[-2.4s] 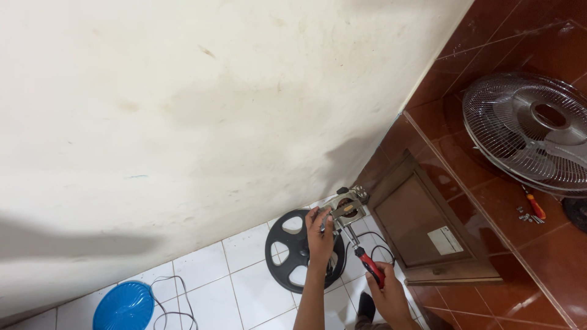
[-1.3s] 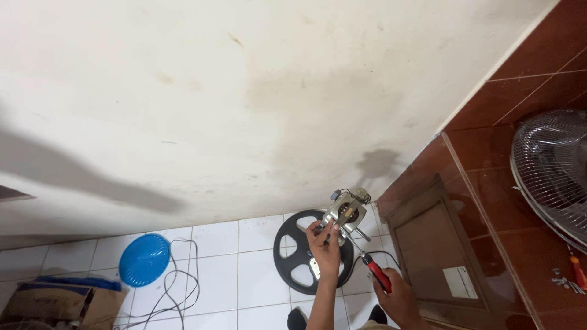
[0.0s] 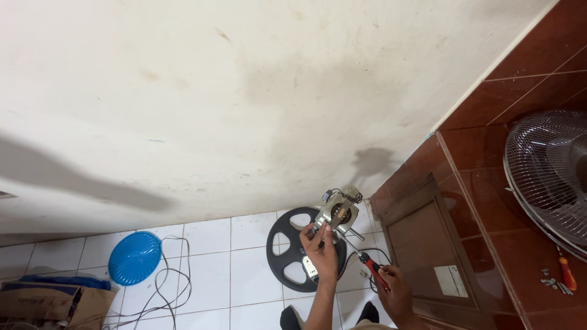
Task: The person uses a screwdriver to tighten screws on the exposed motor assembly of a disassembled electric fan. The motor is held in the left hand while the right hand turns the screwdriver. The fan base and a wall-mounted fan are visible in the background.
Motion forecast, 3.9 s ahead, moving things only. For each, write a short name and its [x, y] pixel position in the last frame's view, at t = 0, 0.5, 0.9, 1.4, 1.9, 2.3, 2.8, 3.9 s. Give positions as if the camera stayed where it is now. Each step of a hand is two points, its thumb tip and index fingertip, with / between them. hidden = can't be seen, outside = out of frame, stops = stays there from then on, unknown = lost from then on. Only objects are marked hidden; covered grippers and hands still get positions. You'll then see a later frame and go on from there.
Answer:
right hand: [375, 277]/[380, 269] [373, 280]/[377, 272] [371, 281]/[377, 274] [373, 282]/[379, 276] [371, 282]/[378, 276] [371, 281]/[377, 276] [368, 282]/[377, 274] [364, 276]/[365, 272]

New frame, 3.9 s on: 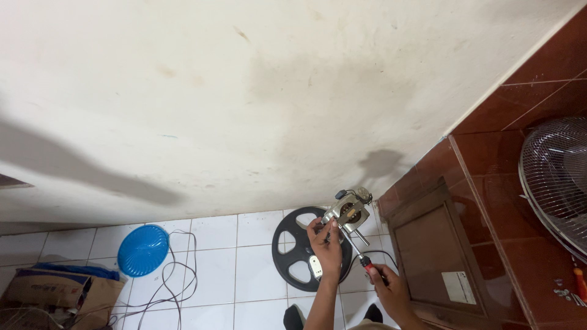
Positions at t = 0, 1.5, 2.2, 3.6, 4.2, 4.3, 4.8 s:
left hand: [336, 223]/[336, 218] [332, 221]/[334, 226] [332, 222]/[327, 214] [334, 217]/[330, 208] stops
right hand: [368, 272]/[369, 268] [367, 270]/[372, 266] [366, 273]/[371, 267] [372, 255]/[368, 264] [365, 259]/[370, 255] [364, 259]/[365, 257] [367, 257]/[362, 262]

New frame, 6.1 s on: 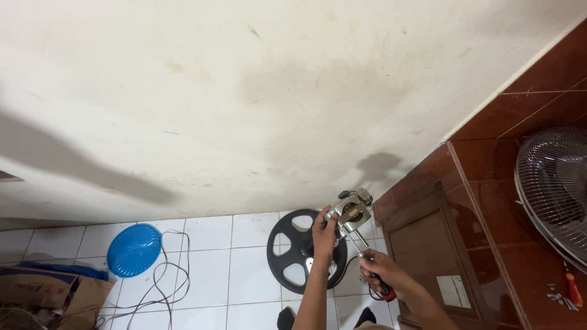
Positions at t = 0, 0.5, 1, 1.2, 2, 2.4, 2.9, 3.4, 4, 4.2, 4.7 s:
left hand: [335, 215]/[332, 207] [335, 215]/[331, 206] [336, 216]/[332, 206] [336, 216]/[332, 206] [337, 216]/[333, 206] [337, 215]/[334, 206] [337, 215]/[335, 206] [337, 213]/[336, 204] [339, 211]/[332, 203] [339, 214]/[326, 205] [360, 246]/[363, 251]
right hand: [362, 260]/[359, 262] [362, 258]/[367, 248] [359, 257]/[360, 257] [361, 257]/[361, 260] [362, 256]/[359, 261] [359, 254]/[364, 257] [358, 249]/[360, 259] [359, 249]/[358, 260] [361, 248]/[356, 259] [359, 249]/[365, 257] [361, 260]/[353, 266]

